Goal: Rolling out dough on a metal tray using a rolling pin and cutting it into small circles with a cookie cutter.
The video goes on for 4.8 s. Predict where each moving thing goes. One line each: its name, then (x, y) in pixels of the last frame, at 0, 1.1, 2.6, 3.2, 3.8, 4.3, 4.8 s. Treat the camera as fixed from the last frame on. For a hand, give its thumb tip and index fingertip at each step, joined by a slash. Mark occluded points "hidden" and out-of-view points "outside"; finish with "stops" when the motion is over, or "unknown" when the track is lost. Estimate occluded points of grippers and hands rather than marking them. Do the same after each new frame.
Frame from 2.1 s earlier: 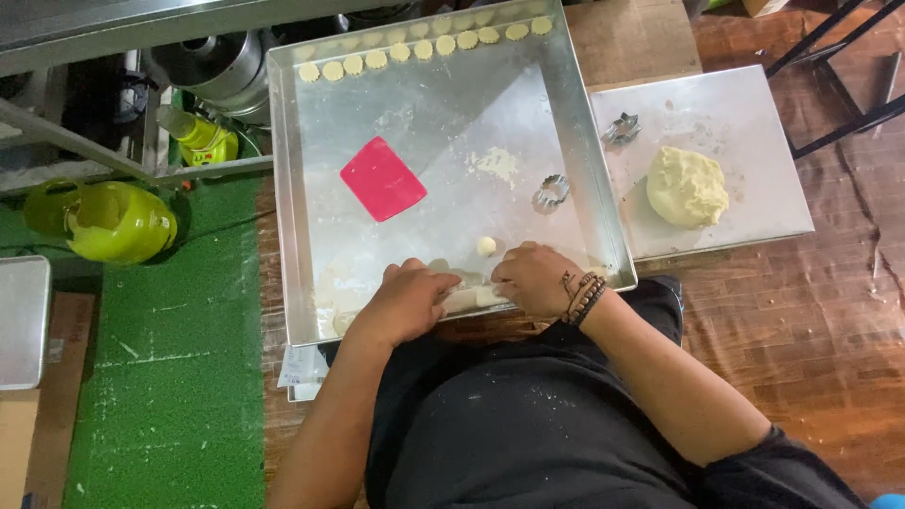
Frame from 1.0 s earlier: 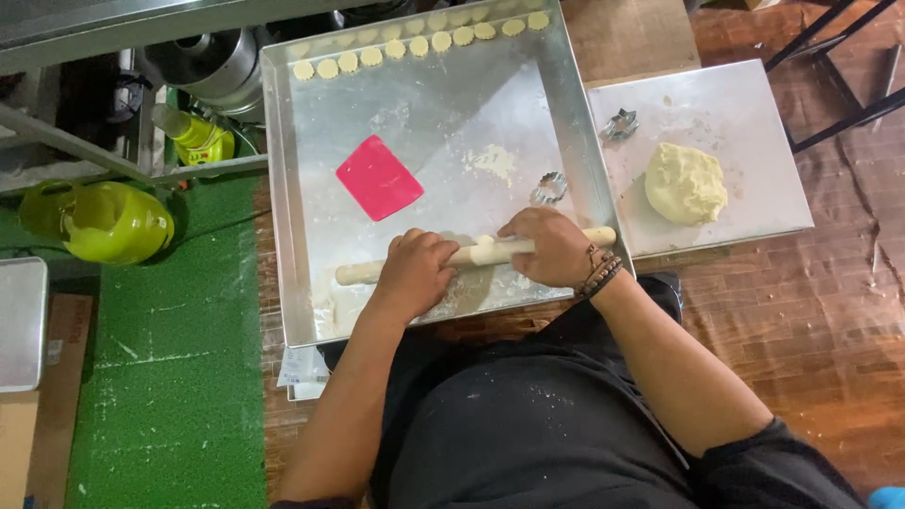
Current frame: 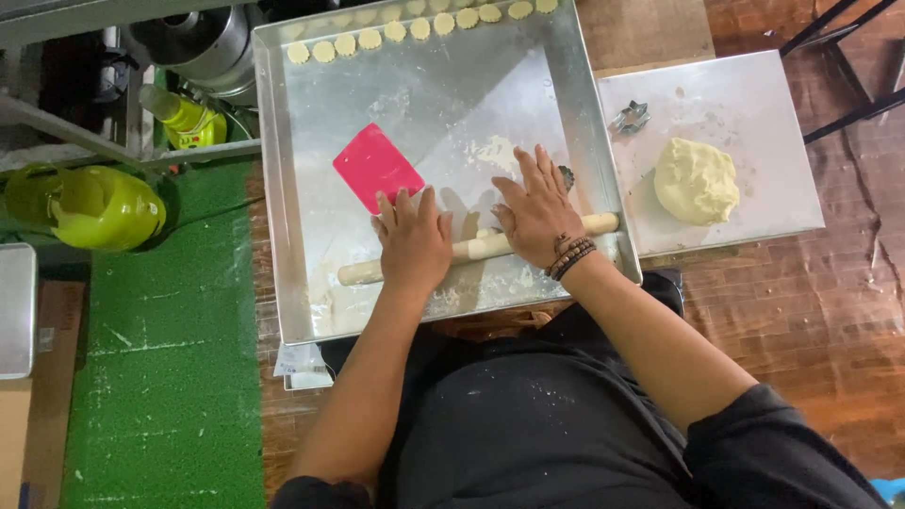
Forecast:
wooden rolling pin: (479, 247) (479, 234) (476, 216) (476, 224) (479, 242) (481, 259) (482, 247)
small piece of dough: (485, 240) (484, 232) (482, 218) (484, 225) (483, 237) (488, 255) (487, 240)
left hand: (448, 214)/(429, 192) (456, 185)/(425, 167) (454, 164)/(428, 150) (458, 183)/(433, 168) (464, 210)/(437, 193) (464, 240)/(437, 218) (460, 216)/(437, 195)
right hand: (496, 206)/(496, 183) (490, 186)/(497, 158) (489, 155)/(503, 145) (488, 179)/(507, 158) (498, 206)/(507, 182) (525, 221)/(519, 196) (522, 202)/(514, 176)

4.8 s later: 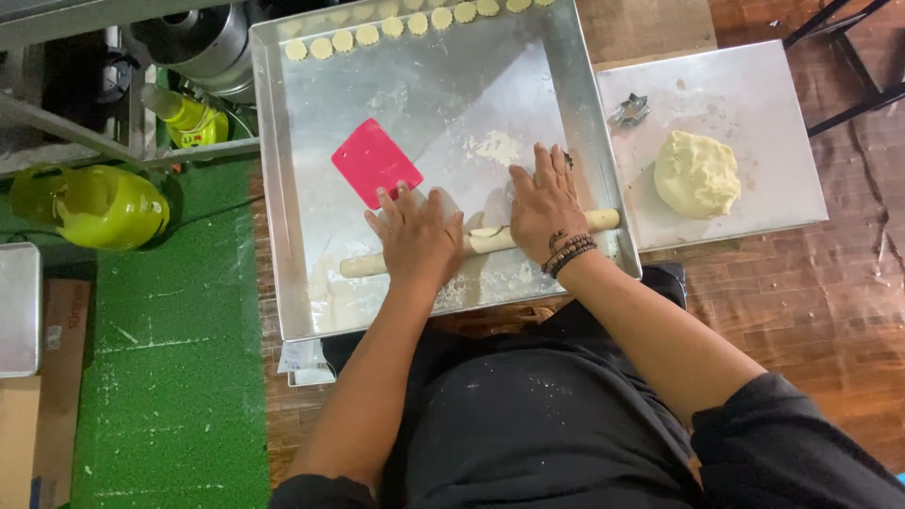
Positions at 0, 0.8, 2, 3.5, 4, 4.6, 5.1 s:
wooden rolling pin: (481, 243) (478, 231) (473, 204) (474, 212) (475, 217) stops
small piece of dough: (486, 236) (485, 229) (479, 206) (481, 212) (482, 217) stops
left hand: (458, 212)/(435, 191) (455, 190)/(430, 173) (443, 143)/(421, 133) (448, 165)/(430, 157) (451, 173)/(431, 163) (455, 181)/(435, 170) (458, 189)/(438, 174)
right hand: (521, 197)/(513, 171) (511, 182)/(515, 163) (505, 136)/(513, 138) (495, 164)/(501, 149) (476, 193)/(497, 156) (478, 199)/(503, 157) (475, 199)/(504, 164)

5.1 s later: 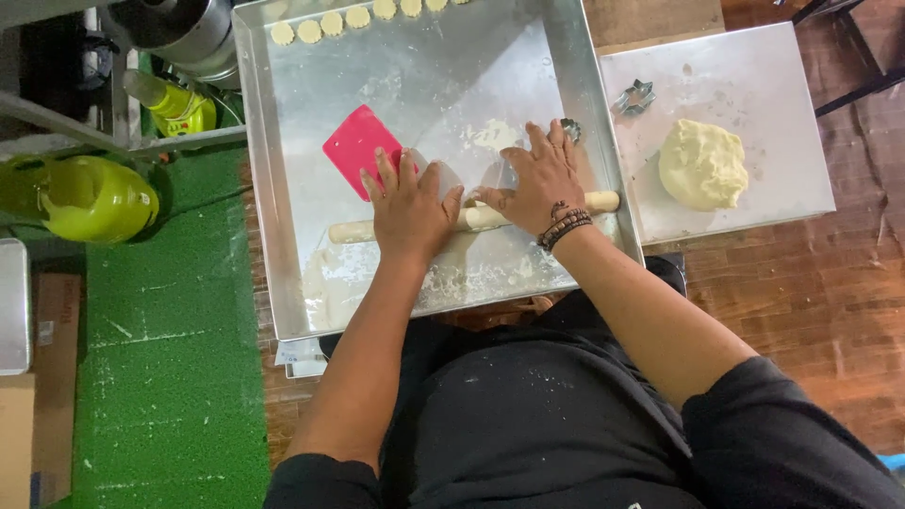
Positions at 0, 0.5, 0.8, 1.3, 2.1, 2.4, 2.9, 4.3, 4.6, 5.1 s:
wooden rolling pin: (474, 218) (475, 220) (475, 221) (475, 223) (475, 228) (475, 229) (476, 231) (477, 235) (478, 236) (478, 244)
left hand: (457, 183)/(436, 167) (459, 188)/(436, 170) (460, 189)/(438, 171) (462, 193)/(438, 176) (464, 202)/(441, 182) (463, 204)/(440, 186) (463, 205)/(441, 186) (463, 208)/(444, 193) (464, 215)/(445, 193) (466, 229)/(446, 204)
right hand: (474, 193)/(504, 155) (476, 199)/(504, 155) (479, 193)/(504, 157) (485, 204)/(502, 164) (485, 210)/(505, 171) (482, 212)/(506, 171) (482, 210)/(509, 168) (486, 208)/(514, 164) (485, 212)/(516, 162) (503, 212)/(517, 176)

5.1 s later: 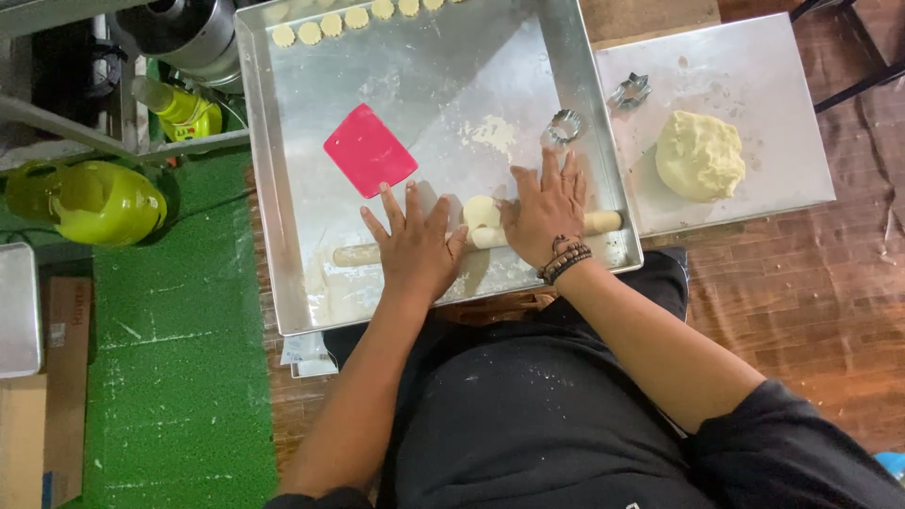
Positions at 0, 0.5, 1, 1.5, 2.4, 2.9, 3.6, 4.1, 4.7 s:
wooden rolling pin: (478, 239) (477, 231) (475, 206) (471, 193) (468, 182) (471, 204) (476, 266) (472, 284) (472, 284)
round fluted metal cookie cutter: (566, 126) (566, 126) (566, 126) (566, 126) (566, 126) (566, 126) (566, 126) (532, 151) (483, 213)
left hand: (465, 224)/(445, 200) (461, 205)/(441, 182) (449, 162)/(430, 142) (437, 127)/(418, 120) (449, 130)/(436, 131) (461, 180)/(441, 156) (463, 246)/(451, 243) (461, 243)/(447, 232) (426, 223)/(413, 210)
right hand: (502, 207)/(515, 171) (506, 184)/(515, 159) (503, 137)/(511, 127) (493, 117)/(503, 108) (489, 137)/(499, 107) (487, 185)/(501, 155) (536, 204)/(536, 189) (543, 168)/(538, 163) (491, 231)/(489, 226)

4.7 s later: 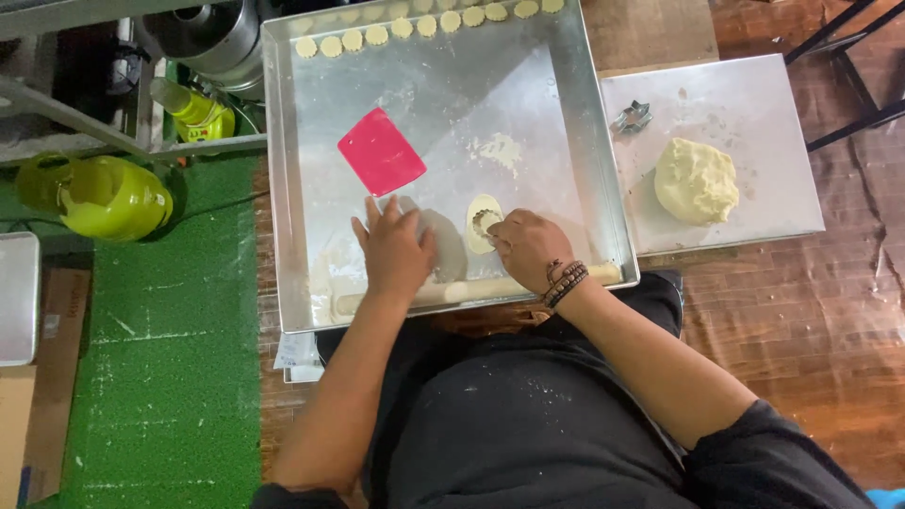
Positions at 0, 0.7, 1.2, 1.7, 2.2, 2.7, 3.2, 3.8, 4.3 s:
wooden rolling pin: (477, 290) (477, 290) (474, 293) (483, 290) (469, 264) (469, 234) (468, 235) (468, 223) (467, 210)
left hand: (432, 230)/(419, 218) (402, 191)/(389, 169) (406, 204)/(393, 187) (452, 275)/(446, 261) (434, 252)/(415, 273) (441, 217)/(419, 241) (432, 212)/(417, 222) (434, 184)/(415, 166) (421, 155)/(407, 146)
right hand: (493, 242)/(492, 237) (483, 290)/(489, 278) (479, 301)/(496, 279) (475, 308)/(493, 281) (491, 269)/(514, 248) (519, 199)/(541, 214) (516, 195)/(531, 192) (504, 169)/(521, 153) (509, 145)/(525, 134)

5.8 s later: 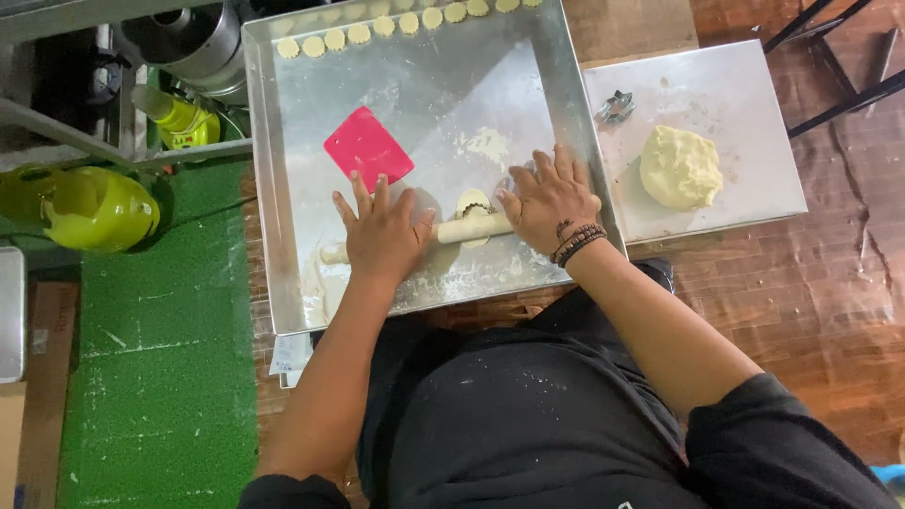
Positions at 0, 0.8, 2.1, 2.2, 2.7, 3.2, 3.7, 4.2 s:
wooden rolling pin: (461, 230) (468, 263) (468, 273) stops
left hand: (430, 209)/(412, 197) (448, 259)/(427, 217) (449, 250)/(435, 228) (449, 249)/(434, 228) (450, 249)/(435, 227) (450, 248)/(435, 228) (450, 246)/(435, 228) (385, 163)/(342, 157)
right hand: (502, 191)/(515, 173) (505, 244)/(516, 192) (479, 199)/(470, 190) (478, 199)/(468, 188) (478, 209)/(470, 210) (537, 216)/(527, 209) (497, 220)/(495, 213) (508, 233)/(496, 232)

